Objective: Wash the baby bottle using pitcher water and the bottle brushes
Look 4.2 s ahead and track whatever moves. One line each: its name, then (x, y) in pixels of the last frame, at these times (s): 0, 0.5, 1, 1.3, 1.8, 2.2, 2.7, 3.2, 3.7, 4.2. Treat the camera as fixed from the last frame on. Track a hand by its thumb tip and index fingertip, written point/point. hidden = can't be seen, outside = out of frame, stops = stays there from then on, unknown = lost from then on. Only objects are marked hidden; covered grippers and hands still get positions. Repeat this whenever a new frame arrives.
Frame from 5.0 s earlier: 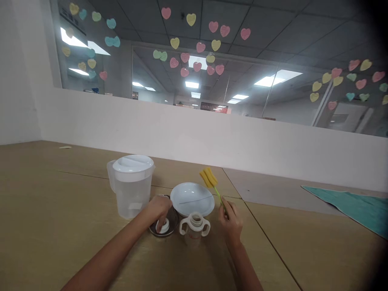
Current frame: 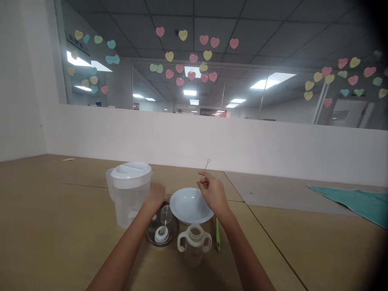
thin wire straw brush: (202, 179) (210, 170) (213, 173) (206, 174) (207, 174) (214, 172) (204, 175) (202, 174) (200, 174) hidden
clear straw insert with round disc: hidden (185, 180) (186, 180) (186, 181) (192, 177) (191, 182) (194, 181) (200, 186) (197, 181) (195, 183)
left hand: (162, 190)/(163, 191) (185, 182)/(188, 184) (183, 183)/(185, 187) (182, 182)/(185, 187) (190, 181)/(190, 187) (190, 182)/(191, 188) (195, 183)/(197, 187) (201, 191)/(203, 196) (199, 186)/(201, 189) (198, 188)/(199, 194)
right hand: (201, 182)/(197, 173) (204, 174)/(201, 171) (205, 175)/(203, 172) (203, 176)/(199, 175) (205, 176)/(200, 175) (207, 174)/(204, 173) (199, 179)/(196, 179) (208, 174)/(199, 177) (208, 172)/(202, 169) (199, 178)/(198, 169)

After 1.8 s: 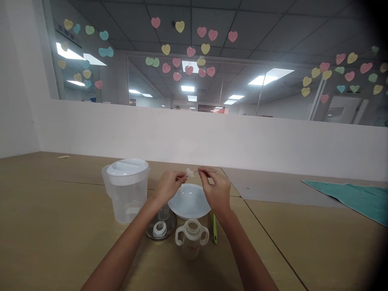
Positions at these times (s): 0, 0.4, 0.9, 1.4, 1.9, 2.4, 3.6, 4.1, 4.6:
thin wire straw brush: (204, 171) (210, 168) (201, 171) (199, 171) (197, 170) hidden (220, 171) (228, 177) hidden
clear straw insert with round disc: (189, 174) (188, 178) (191, 178) (197, 183) (194, 177) (192, 179) (201, 181) (189, 202) (191, 184)
left hand: (187, 177)/(187, 184) (187, 179)/(189, 184) (192, 179)/(194, 183) (198, 187)/(200, 192) (196, 182)/(198, 185) (194, 184)/(196, 190) (197, 184)/(199, 185) (188, 200)/(189, 205) (192, 188)/(192, 189)
right hand: (202, 172)/(197, 171) (203, 170)/(200, 169) (195, 175)/(193, 175) (204, 170)/(196, 173) (205, 168)/(198, 165) (195, 175)/(194, 165) (250, 159)/(249, 168) (245, 162)/(246, 168) unknown

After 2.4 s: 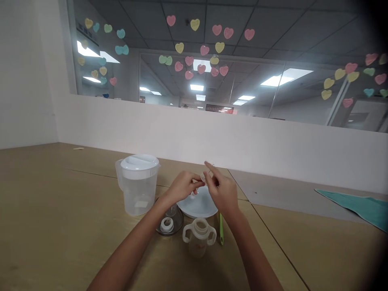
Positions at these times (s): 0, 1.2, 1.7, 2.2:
clear straw insert with round disc: (202, 178) (211, 180) (196, 200) (200, 182)
left hand: (205, 182)/(205, 188) (207, 183)/(208, 184) (195, 198)/(196, 203) (202, 186)/(201, 188)
right hand: (207, 173)/(206, 164) (268, 162)/(266, 171) (258, 164)/(258, 171) unknown

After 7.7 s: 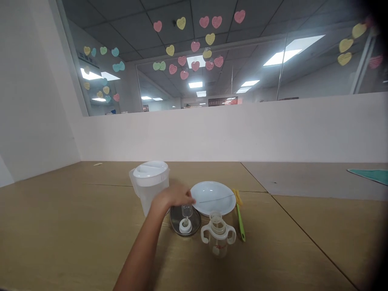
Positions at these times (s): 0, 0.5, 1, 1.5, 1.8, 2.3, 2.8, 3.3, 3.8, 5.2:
white collar with nipple: (186, 226) (196, 206) (209, 182) (217, 181) (220, 180) (223, 172) (226, 172) (219, 179) (216, 180) (224, 195)

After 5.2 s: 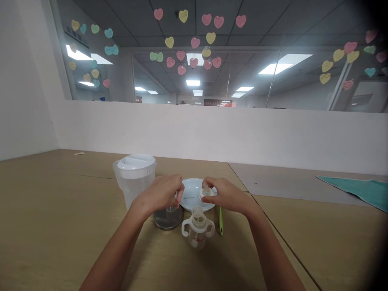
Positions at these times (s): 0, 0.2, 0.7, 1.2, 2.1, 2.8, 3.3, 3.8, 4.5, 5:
white collar with nipple: (207, 192) (207, 191) (207, 191) (203, 196) (198, 215) (199, 216) (199, 217) (198, 217) (197, 222) (197, 219)
left hand: (176, 202)/(176, 204) (177, 200)/(176, 199) (182, 197)/(180, 194) (183, 199)/(185, 204) (189, 236)/(185, 224) (188, 236)/(189, 221) (191, 231)/(192, 218) (188, 232)/(192, 219) (186, 233)/(190, 219) unknown
right hand: (204, 198)/(206, 193) (204, 198)/(206, 193) (205, 198)/(206, 193) (201, 204)/(201, 195) (202, 209)/(196, 209) (200, 213)/(205, 211) (206, 210)/(197, 214) (195, 212)/(202, 207) (190, 214)/(194, 204) (191, 209)/(195, 198)

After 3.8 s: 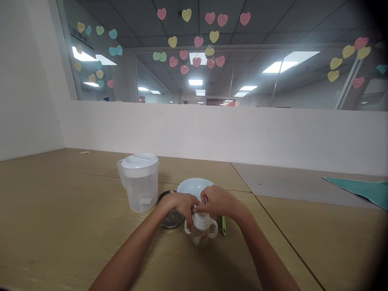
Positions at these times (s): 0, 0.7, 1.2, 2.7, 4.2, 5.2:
right hand: (198, 211)/(204, 206) (193, 213)/(197, 203) (194, 208)/(198, 198) (204, 209)/(201, 198) (203, 218)/(203, 202) (200, 204)/(202, 203)

